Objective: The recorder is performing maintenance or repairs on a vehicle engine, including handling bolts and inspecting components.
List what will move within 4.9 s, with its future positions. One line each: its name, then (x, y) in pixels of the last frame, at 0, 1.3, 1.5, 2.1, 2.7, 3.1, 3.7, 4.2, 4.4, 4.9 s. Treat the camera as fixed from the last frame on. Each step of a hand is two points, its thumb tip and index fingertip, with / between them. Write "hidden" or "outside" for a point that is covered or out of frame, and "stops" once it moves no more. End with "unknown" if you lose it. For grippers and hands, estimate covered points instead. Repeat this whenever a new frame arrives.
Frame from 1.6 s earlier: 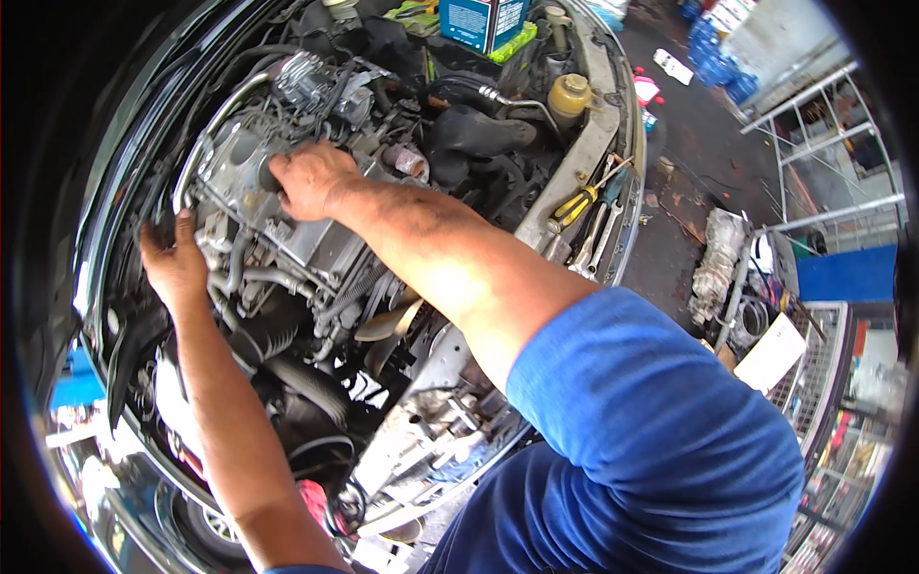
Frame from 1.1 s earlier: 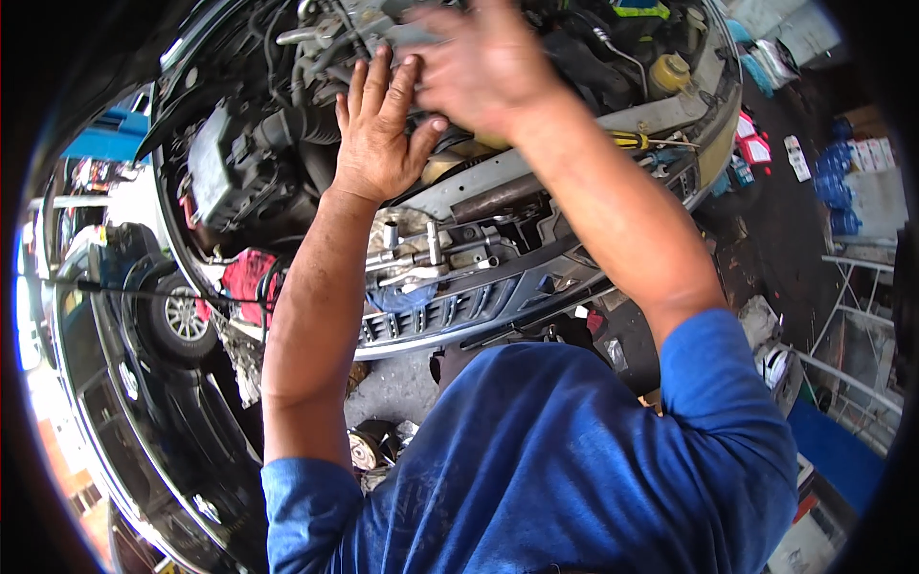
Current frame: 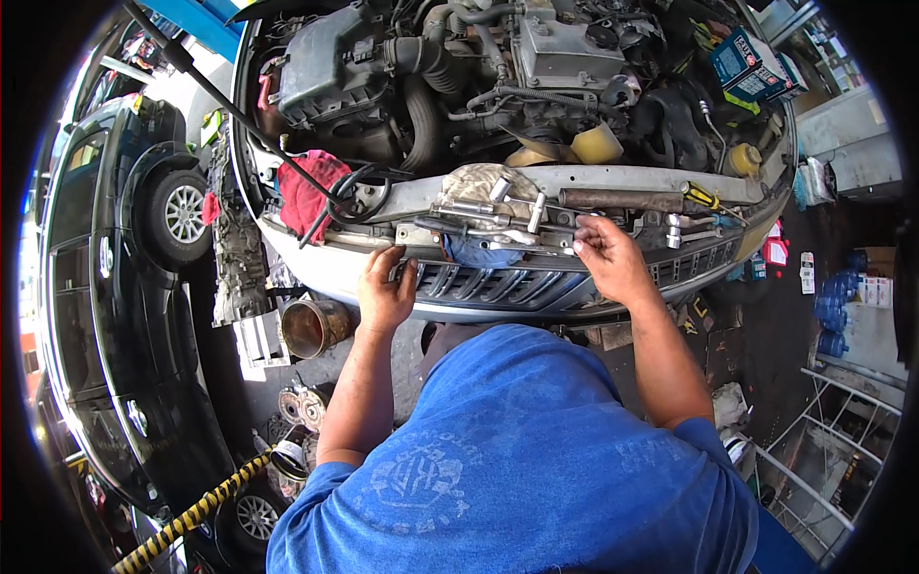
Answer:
dirty white and blue rag: (485, 194) (467, 188) (472, 184) (452, 190) (467, 180) stops
left hand: (409, 262)/(400, 248) (521, 256)/(506, 207) (517, 257)/(503, 208) (511, 245)/(487, 190) (507, 258)/(496, 197) (470, 230)/(465, 195) (523, 255)/(513, 201) (526, 253)/(517, 208) stops
right hand: (575, 245)/(577, 222) (486, 177)/(482, 170) (482, 178)/(481, 171) (464, 181)/(462, 174) (474, 170)/(471, 163) (471, 168)/(467, 163) (469, 165)/(467, 165) (474, 159)/(471, 161) (475, 156)/(472, 159) (481, 145)/(477, 148)

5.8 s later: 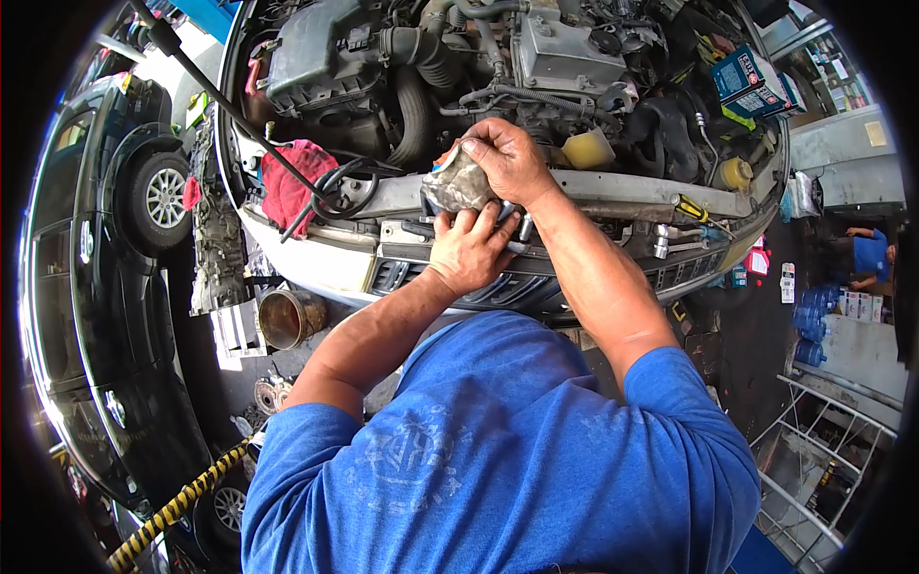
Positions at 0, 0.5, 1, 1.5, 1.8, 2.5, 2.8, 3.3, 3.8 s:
dirty white and blue rag: (458, 184) (466, 183) (451, 191) (477, 176) (451, 192) (456, 191) (469, 177) (476, 173) (475, 125)
right hand: (463, 145)/(461, 148) (470, 153)/(470, 141) (461, 188)/(452, 176) (479, 161)/(473, 155) (453, 187)/(447, 177) (457, 178)/(453, 167) (468, 164)/(465, 154) (477, 154)/(471, 145) (475, 103)/(469, 93)

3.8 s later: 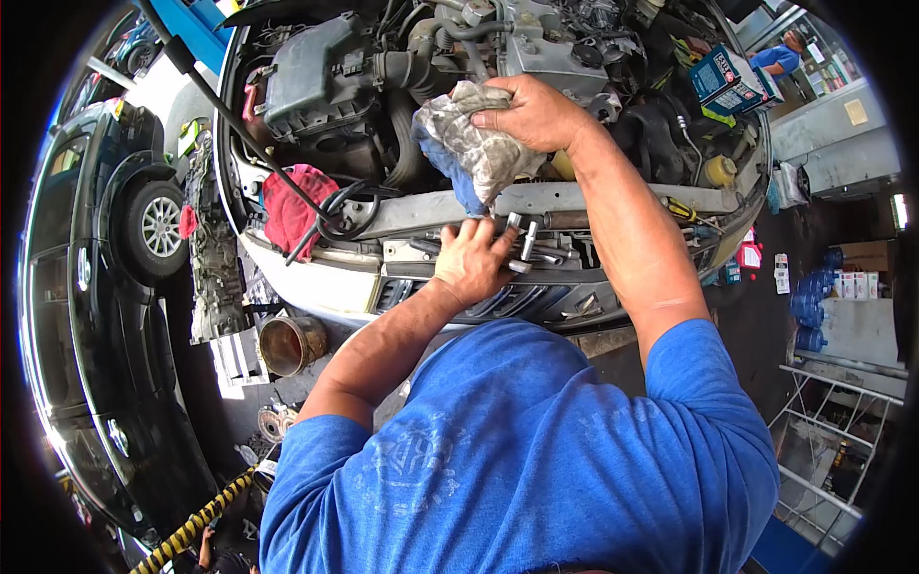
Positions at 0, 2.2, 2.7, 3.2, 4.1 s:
dirty white and blue rag: (471, 143) (606, 228) (620, 194) (653, 182) (577, 234)
left hand: (507, 275)/(512, 227) (607, 145)/(623, 140) (609, 198)/(607, 153) (598, 220)/(654, 177) (624, 263)/(624, 211)
right hand: (470, 123)/(463, 113) (623, 179)/(631, 114) (725, 182)/(668, 112) (730, 212)/(677, 151) (626, 177)/(564, 172)

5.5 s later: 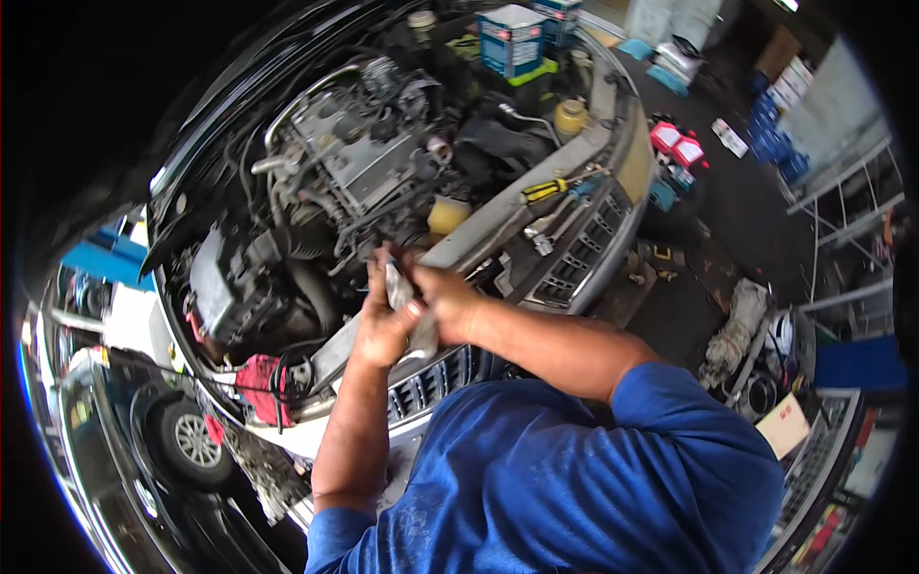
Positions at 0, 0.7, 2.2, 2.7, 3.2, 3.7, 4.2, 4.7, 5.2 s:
dirty white and blue rag: (411, 309) (432, 230) (473, 270) (464, 235) (465, 260) (422, 211) (483, 257) (453, 257) (426, 269)
left hand: (408, 290)/(393, 249) (390, 256)/(428, 219) (439, 244)/(472, 215) (487, 258)/(476, 205) (424, 214)/(471, 201) (433, 190)/(462, 189) (506, 234)/(485, 198) (454, 246)/(472, 222) (364, 231)/(401, 217)
right hand: (401, 259)/(393, 254) (418, 239)/(411, 205) (470, 240)/(477, 161) (453, 279)/(444, 274) (441, 223)/(449, 205) (459, 177)/(424, 209) (468, 254)/(470, 224) (460, 217)/(419, 207) (492, 237)/(492, 196)

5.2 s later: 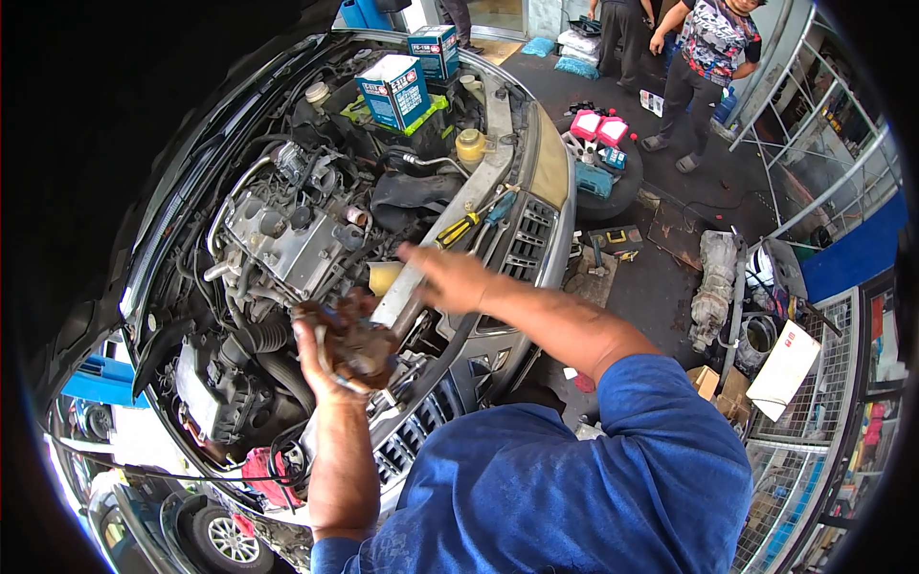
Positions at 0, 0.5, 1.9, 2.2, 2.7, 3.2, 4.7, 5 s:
dirty white and blue rag: (356, 344) (306, 414) (367, 370) (301, 406) (342, 489) (346, 492) (357, 463) (355, 452)
steel socket extension bar: hidden hidden hidden hidden (417, 366) (414, 387) (351, 405) (357, 408)
small chrome socket: hidden hidden (366, 341) (257, 393) (292, 444) (326, 485) (332, 452) (335, 438)
left hand: (294, 326)/(322, 305) (258, 409)/(280, 384) (324, 345)/(357, 324) (269, 383)/(278, 371) (321, 482)/(315, 471) (333, 486)/(330, 476) (345, 448)/(344, 442) (346, 433)/(346, 427)
right hand: (422, 291)/(408, 254) (495, 194)/(505, 181) (367, 318)/(361, 307) (341, 303)/(322, 294) (429, 351)/(424, 339) (423, 395)/(420, 378) (355, 410)/(339, 393) (362, 403)/(355, 398)

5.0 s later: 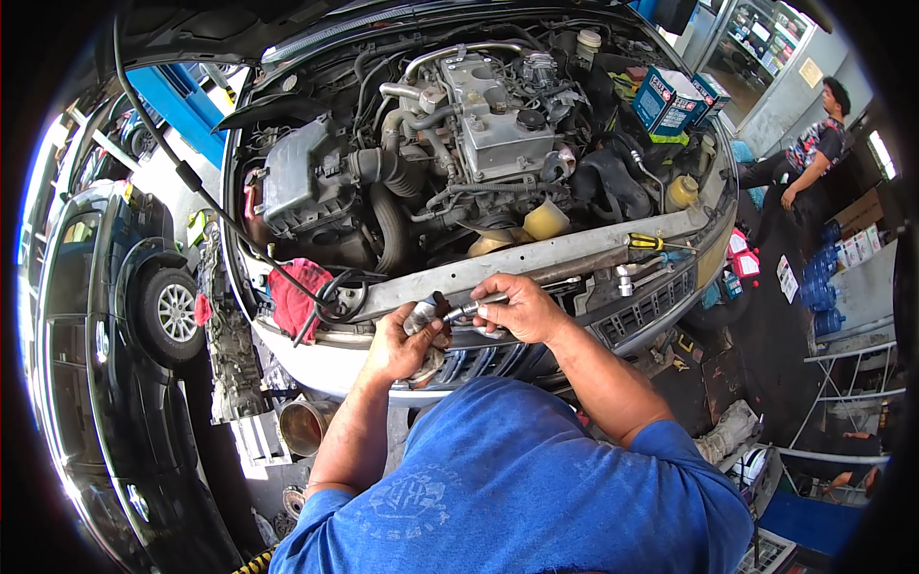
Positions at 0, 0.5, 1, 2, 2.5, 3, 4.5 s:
dirty white and blue rag: (428, 342) (431, 318) (429, 328) (436, 326) (471, 350) (468, 316) (448, 301)
steel socket extension bar: (474, 307) (477, 305) (485, 310) (503, 303) (508, 320) (596, 324) (630, 294)
small chrome socket: (419, 316) (421, 314) (424, 300) (452, 292) (487, 315) hidden (614, 265)
left hand: (437, 320)/(437, 314) (439, 319)/(435, 313) (445, 319)/(451, 308) (443, 309)/(448, 284) (492, 344)/(495, 320) (488, 309)/(480, 285) (620, 282)/(612, 241)
right hand: (481, 306)/(476, 297) (482, 308)/(472, 301) (490, 316)/(478, 304) (505, 308)/(494, 294) (507, 324)/(495, 314) (595, 305)/(589, 310) (635, 297)/(629, 308)

